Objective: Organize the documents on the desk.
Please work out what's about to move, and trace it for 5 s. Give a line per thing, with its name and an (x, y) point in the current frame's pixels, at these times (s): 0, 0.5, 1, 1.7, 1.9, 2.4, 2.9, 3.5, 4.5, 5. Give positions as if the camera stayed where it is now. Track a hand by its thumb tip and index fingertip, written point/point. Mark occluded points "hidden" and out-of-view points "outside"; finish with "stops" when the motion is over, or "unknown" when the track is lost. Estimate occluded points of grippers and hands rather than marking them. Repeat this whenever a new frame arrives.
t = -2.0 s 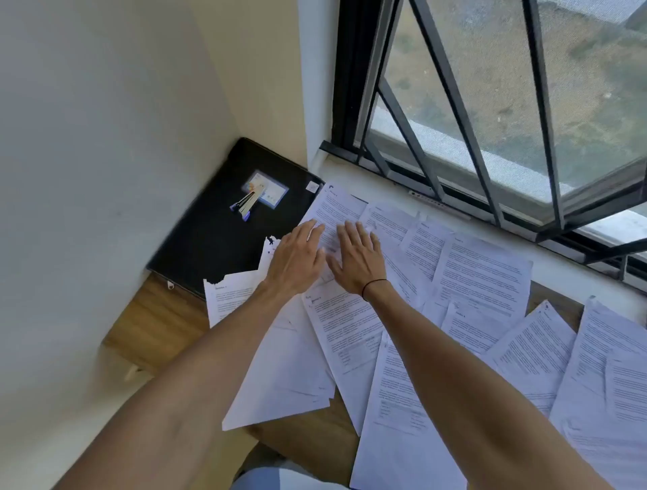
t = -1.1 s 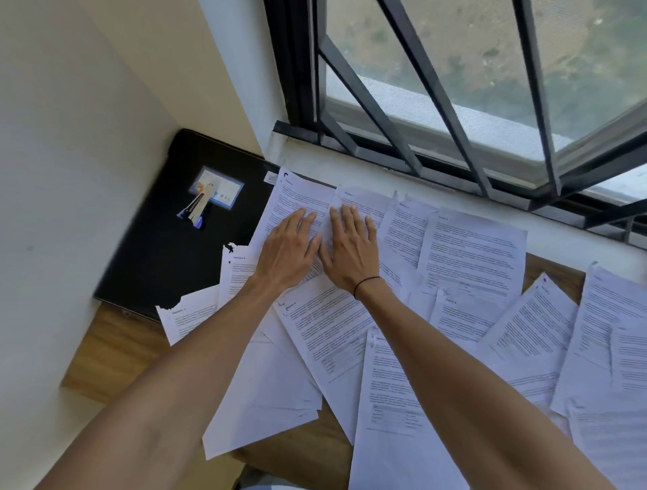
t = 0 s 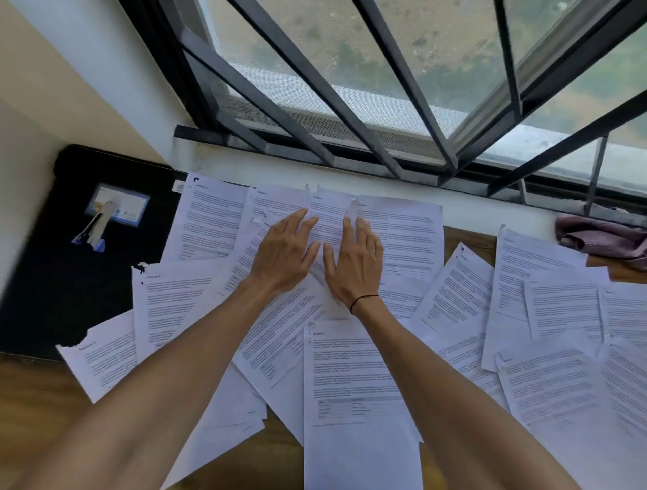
printed paper sheet: (627, 315) (627, 315) (627, 315) (627, 315) (627, 315) (627, 315) (627, 315) (627, 315) (627, 315) outside
left hand: (315, 242)/(311, 218) (346, 250)/(343, 226) (352, 287)/(347, 257) (401, 303)/(395, 273) (421, 305)/(415, 275) (451, 309)/(444, 278) (494, 313)/(487, 283) (557, 336)/(546, 306) (591, 348)/(567, 315) (612, 351)/(576, 315)
right hand: (329, 242)/(350, 220) (372, 255)/(388, 234) (400, 296)/(420, 256) (422, 295)/(446, 267) (443, 294)/(466, 268) (463, 303)/(481, 279) (513, 313)/(535, 292) (570, 333)/(585, 312) (612, 311)/(615, 272) outside

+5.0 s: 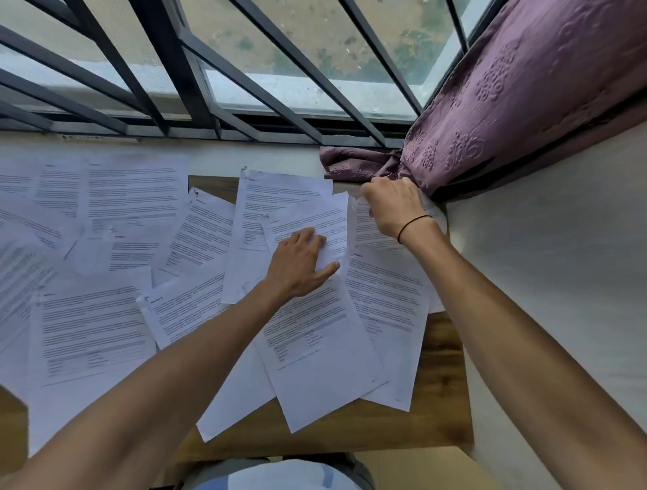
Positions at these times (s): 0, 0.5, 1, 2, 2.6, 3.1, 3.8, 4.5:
printed paper sheet: (389, 237) (385, 203) (261, 199) (215, 240) (215, 245) (198, 226) (152, 219) (147, 199)
printed paper sheet: (315, 227) (315, 227) (315, 227) (309, 230) (284, 200) (274, 206) hidden hidden
left hand: (338, 261)/(321, 237) (344, 195)/(348, 195) (225, 195)/(229, 190) (179, 233)/(181, 228) (176, 230)/(178, 223) (154, 215)/(159, 210) (124, 211)/(127, 211) (132, 213)/(122, 197)
right hand: (385, 202)/(373, 204) (345, 134)/(336, 120) (320, 114)/(336, 137) (332, 213)/(342, 212) (280, 155)/(297, 162) (245, 150)/(261, 152) (166, 170)/(185, 150) (170, 198)/(171, 179)

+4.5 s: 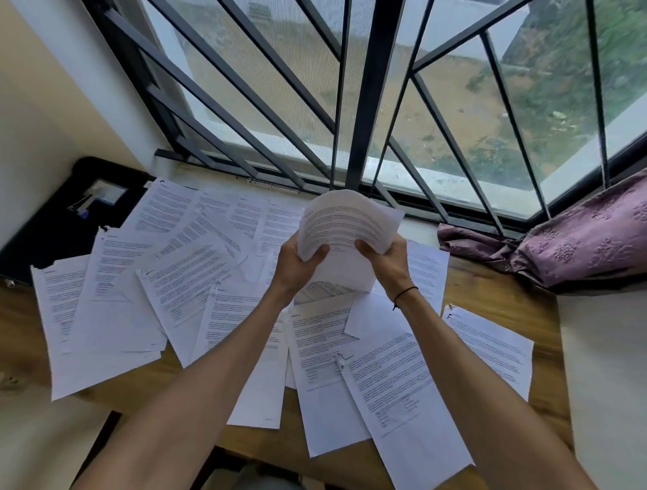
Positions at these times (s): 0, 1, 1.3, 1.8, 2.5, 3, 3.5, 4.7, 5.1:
printed paper sheet: (344, 237) (317, 228) (325, 266) (363, 309) (378, 311) (321, 287) (294, 267) (266, 273) (284, 291)
left hand: (329, 245)/(319, 232) (288, 230)/(289, 226) (297, 256)/(294, 252) (341, 287)/(339, 282) (361, 287)/(357, 285) (303, 273)/(296, 266) (274, 259)/(268, 255) (247, 258)/(247, 254) (270, 263)/(269, 268)
right hand: (356, 240)/(362, 227) (356, 259)/(361, 261) (389, 280)/(385, 293) (421, 337)/(431, 322) (437, 351)/(451, 336) (410, 350)/(433, 313) (393, 333)/(415, 300) (333, 282)/(351, 243) (348, 242)/(346, 242)

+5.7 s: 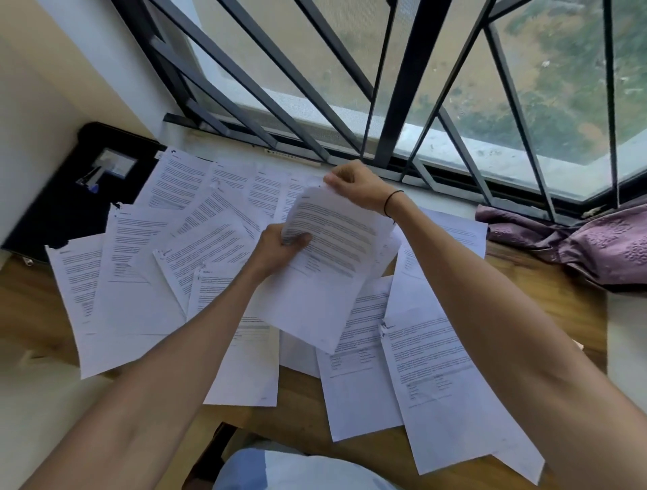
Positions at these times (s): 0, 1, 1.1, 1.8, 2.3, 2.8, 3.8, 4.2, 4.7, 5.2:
printed paper sheet: (318, 268) (306, 202) (309, 199) (285, 184) (225, 197) (230, 238) (277, 251) (280, 222) (286, 190) (292, 191)
printed paper sheet: (299, 354) (299, 354) (299, 354) (299, 354) (299, 354) (297, 279) (320, 236) (315, 228) hidden hidden
left hand: (313, 235)/(308, 234) (289, 205)/(276, 185) (297, 222)/(289, 200) (254, 186)/(259, 189) (192, 206)/(196, 203) (200, 226)/(202, 220) (254, 231)/(252, 210) (253, 208)/(258, 201) (262, 197)/(248, 193) (274, 207)/(272, 197)
right hand: (323, 179)/(333, 197) (332, 199)/(332, 183) (334, 213)/(335, 199) (324, 216)/(320, 205) (330, 243)/(327, 227) (321, 260)/(325, 231) (305, 174)/(306, 173) (281, 128)/(299, 125) (307, 188)/(306, 174) (309, 198)/(311, 187)

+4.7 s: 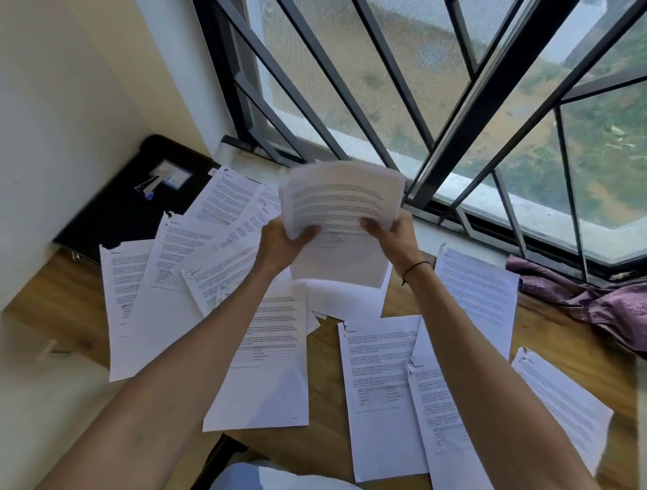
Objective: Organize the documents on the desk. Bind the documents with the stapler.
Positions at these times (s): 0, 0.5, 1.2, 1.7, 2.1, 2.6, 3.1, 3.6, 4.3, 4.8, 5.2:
printed paper sheet: (341, 222) (345, 223) (328, 220) (290, 236) (260, 243) (244, 228) (233, 223) (236, 232) (249, 242) (267, 207) (273, 207)
small blue and silver stapler: (151, 185) (151, 185) (151, 185) (151, 185) (151, 185) (151, 185) (153, 183) (162, 176) (209, 196) (249, 191) (259, 219)
left hand: (318, 226)/(302, 220) (327, 236)/(325, 226) (309, 218)/(315, 216) (264, 220)/(271, 217) (228, 223)/(234, 221) (161, 187)/(168, 189) (159, 192)/(145, 182) (161, 178)/(168, 180) (209, 197)/(219, 198) (246, 199)/(244, 188) (256, 224)/(255, 216)
right hand: (362, 223)/(364, 210) (360, 232)/(362, 222) (351, 240)/(350, 233) (312, 232)/(310, 231) (283, 238)/(279, 235) (260, 224)/(258, 220) (249, 217)/(245, 212) (254, 227)/(248, 221) (262, 229)/(275, 218) (286, 211)/(286, 210) (299, 228)/(301, 239)

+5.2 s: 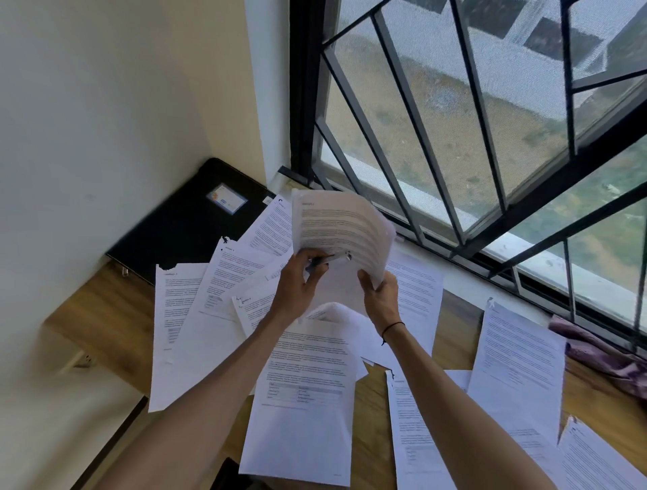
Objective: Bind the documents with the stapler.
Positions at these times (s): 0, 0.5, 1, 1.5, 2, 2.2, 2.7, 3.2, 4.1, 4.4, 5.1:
printed paper sheet: (340, 248) (339, 305) (334, 317) stops
small blue and silver stapler: (330, 260) (326, 288) (312, 290) (318, 289) (324, 285) (324, 291) (380, 297) (380, 304) (383, 331) (380, 339) (397, 291)
left hand: (326, 264)/(325, 256) (325, 288)/(321, 291) (311, 294)/(302, 296) (316, 290)/(310, 291) (321, 287)/(316, 285) (333, 293)/(330, 284) (296, 280)/(293, 278) (299, 291)/(293, 293) (278, 326)/(271, 337) (283, 330)/(273, 338) (310, 268)/(295, 260)
right hand: (362, 270)/(362, 281) (369, 308)/(375, 304) (372, 318)/(387, 302) (340, 316)/(347, 278) (339, 300)/(346, 263) (337, 302)/(327, 269) (377, 299)/(386, 294) (375, 309)/(384, 307) (379, 340)/(388, 335) (375, 350)/(384, 343) (380, 295)/(394, 296)

